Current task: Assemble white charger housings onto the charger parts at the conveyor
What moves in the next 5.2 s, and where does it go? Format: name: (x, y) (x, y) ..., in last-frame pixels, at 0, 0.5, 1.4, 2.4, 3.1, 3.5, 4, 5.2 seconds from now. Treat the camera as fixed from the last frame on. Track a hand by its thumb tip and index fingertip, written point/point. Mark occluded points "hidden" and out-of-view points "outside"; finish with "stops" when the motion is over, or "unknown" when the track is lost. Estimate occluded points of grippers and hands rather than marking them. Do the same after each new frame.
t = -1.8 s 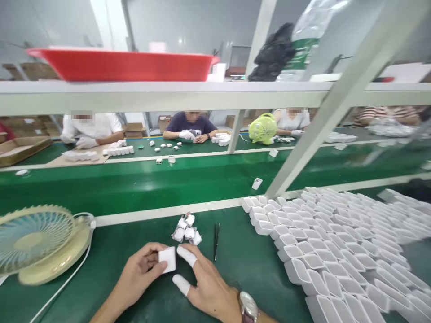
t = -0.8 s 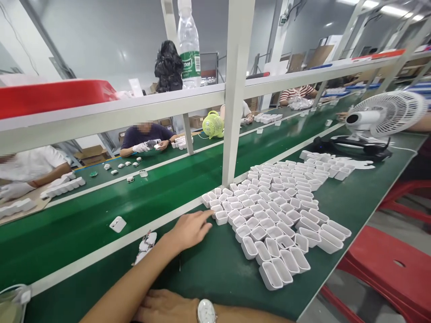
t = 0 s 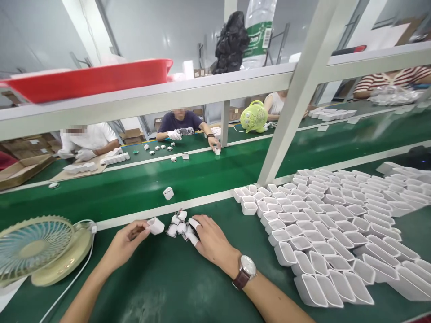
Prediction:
white charger housing: (156, 226) (154, 246) (159, 249) (162, 254) (170, 257) (169, 255) (166, 256) (161, 247)
black tweezers: (206, 231) (206, 231) (206, 231) (206, 231) (206, 231) (206, 231) (206, 231) (206, 240)
charger circuit board with white pad: hidden (183, 212) (171, 252) (160, 251) (166, 256) hidden hidden hidden
left hand: (150, 228)/(151, 226) (152, 252)/(153, 230) (157, 257)/(159, 238) (159, 260)/(157, 233) (163, 269)/(169, 247) (162, 262)/(166, 254) (162, 263)/(161, 238) (155, 246)/(158, 235)
right hand: (195, 232)/(189, 225) (181, 213)/(179, 210) (179, 256)/(167, 250) (175, 258)/(158, 239) (172, 256)/(162, 248) (174, 262)/(161, 246) (160, 259)/(160, 248) (215, 232)/(200, 234)

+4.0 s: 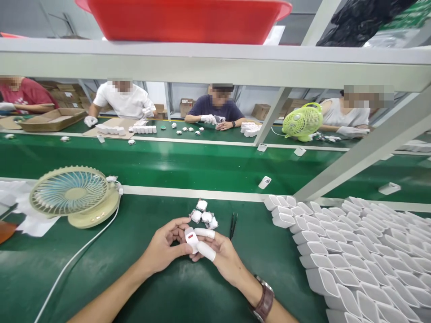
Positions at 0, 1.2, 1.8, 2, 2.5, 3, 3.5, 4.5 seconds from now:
white charger housing: (192, 240) (185, 227) (184, 228) (183, 227) (186, 227) stops
black tweezers: (233, 225) (231, 237) (237, 218) (210, 233) (211, 252) (208, 254) (211, 255) (207, 254)
left hand: (193, 247)/(191, 222) (188, 228)/(186, 217) (190, 232)/(187, 218) (190, 233)/(188, 219) (193, 237)/(189, 221) (194, 238)/(189, 222) (193, 235)/(190, 224) (193, 234)/(187, 221)
right hand: (196, 244)/(190, 232) (242, 232)/(225, 228) (224, 221)/(222, 213) (210, 237)/(203, 226) (205, 248)/(196, 233) (209, 252)/(195, 236) (206, 252)/(195, 238) (210, 253)/(194, 235)

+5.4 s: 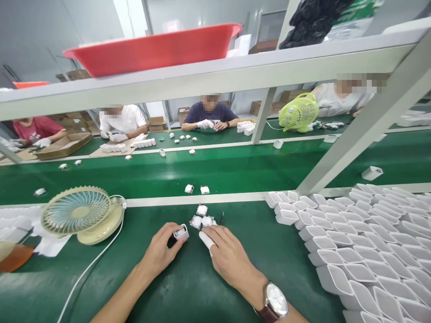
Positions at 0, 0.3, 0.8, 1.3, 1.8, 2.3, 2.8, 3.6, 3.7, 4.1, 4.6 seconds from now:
white charger housing: (181, 232) (176, 203) (220, 184) stops
white charger housing: (287, 217) (287, 217) (287, 217) (287, 217) (287, 217) (287, 217) (270, 211) (179, 237) (178, 239) (182, 243) (183, 242)
black tweezers: (222, 221) (231, 222) (248, 225) stops
charger circuit board with white pad: (189, 188) (189, 188) (203, 187) (202, 200) (200, 216) (202, 210) stops
charger circuit board with white pad: (205, 189) (205, 189) (205, 189) (221, 185) (210, 216) (222, 211) (223, 212) (225, 213) (222, 221) (215, 255) (207, 255)
left hand: (184, 237)/(184, 229) (175, 203)/(174, 199) (202, 186)/(199, 177) (225, 186)/(222, 186) (211, 218)/(211, 212) (285, 222)/(286, 217) (276, 214)/(269, 214) (182, 244)/(177, 247) (181, 245)/(178, 246) (184, 250)/(184, 226) (181, 252)/(184, 227)
right hand: (214, 238)/(200, 230) (222, 231)/(217, 214) (232, 223)/(225, 214) (237, 222)/(230, 215) (228, 226)/(226, 218) unknown

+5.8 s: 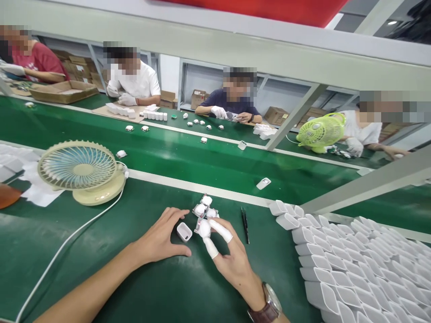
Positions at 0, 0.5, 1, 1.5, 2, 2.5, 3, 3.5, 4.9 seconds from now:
white charger housing: (184, 231) (188, 229) (188, 230) (188, 230) (190, 233) (196, 237) (195, 238) (194, 237) (200, 234)
charger circuit board with white pad: (203, 228) (199, 233) (199, 233) (199, 232) (200, 233) (198, 236) (196, 237) (196, 238) hidden
left hand: (187, 246)/(191, 214) (183, 234)/(192, 214) (185, 234)/(193, 214) (186, 234)/(193, 214) (187, 236)/(194, 215) (190, 245)/(196, 227) (190, 240)/(194, 241) (191, 242)/(195, 235) (204, 234)/(209, 218)
right hand: (211, 236)/(208, 219) (208, 242)/(204, 224) (209, 243)/(206, 223) (208, 242)/(205, 220) (206, 244)/(203, 223) (204, 241)/(198, 232) (203, 244)/(195, 234) (202, 244)/(195, 237) (207, 245)/(202, 236)

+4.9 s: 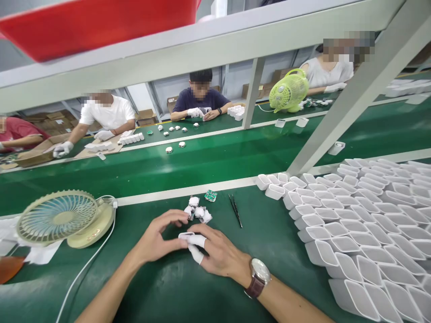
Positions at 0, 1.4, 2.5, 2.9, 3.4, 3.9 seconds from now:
white charger housing: (187, 237) (175, 231) (172, 232) (174, 231) (176, 235) (164, 222)
black tweezers: (235, 210) (235, 210) (207, 235) (203, 241) (213, 231) (219, 231)
left hand: (187, 236)/(189, 219) (184, 236)/(182, 222) (187, 234)/(182, 221) (188, 234)/(183, 223) (189, 234)/(186, 226) (175, 224)/(168, 211)
right hand: (193, 245)/(183, 238) (210, 216)/(206, 208) (196, 234)/(188, 226) (196, 239)/(184, 230) (204, 227)/(194, 219) (229, 220)/(216, 217)

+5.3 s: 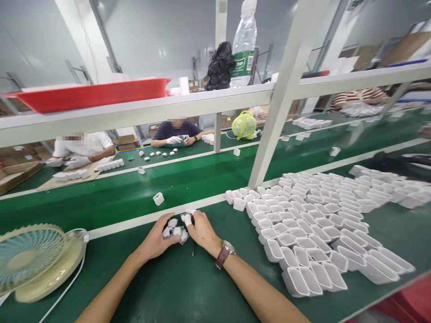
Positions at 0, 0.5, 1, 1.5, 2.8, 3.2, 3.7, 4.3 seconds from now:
white charger housing: (239, 205) (239, 205) (241, 204) (200, 192) (152, 254) (150, 257) (156, 258) (158, 261)
charger circuit board with white pad: hidden hidden hidden (185, 235) (158, 284) (164, 266) (160, 256) (157, 260)
left hand: (177, 230)/(176, 212) (213, 208)/(215, 200) (237, 205)/(242, 203) (197, 195)/(197, 195) (148, 263)/(153, 243) (155, 260)/(154, 247) (153, 264)/(149, 238) (154, 267)/(150, 240)
right hand: (191, 218)/(185, 213) (190, 228)/(183, 220) (183, 226)/(186, 230) (187, 225)/(183, 214) (171, 281)/(154, 280) (169, 270)/(157, 262) (171, 259)/(160, 242) (172, 264)/(155, 249)

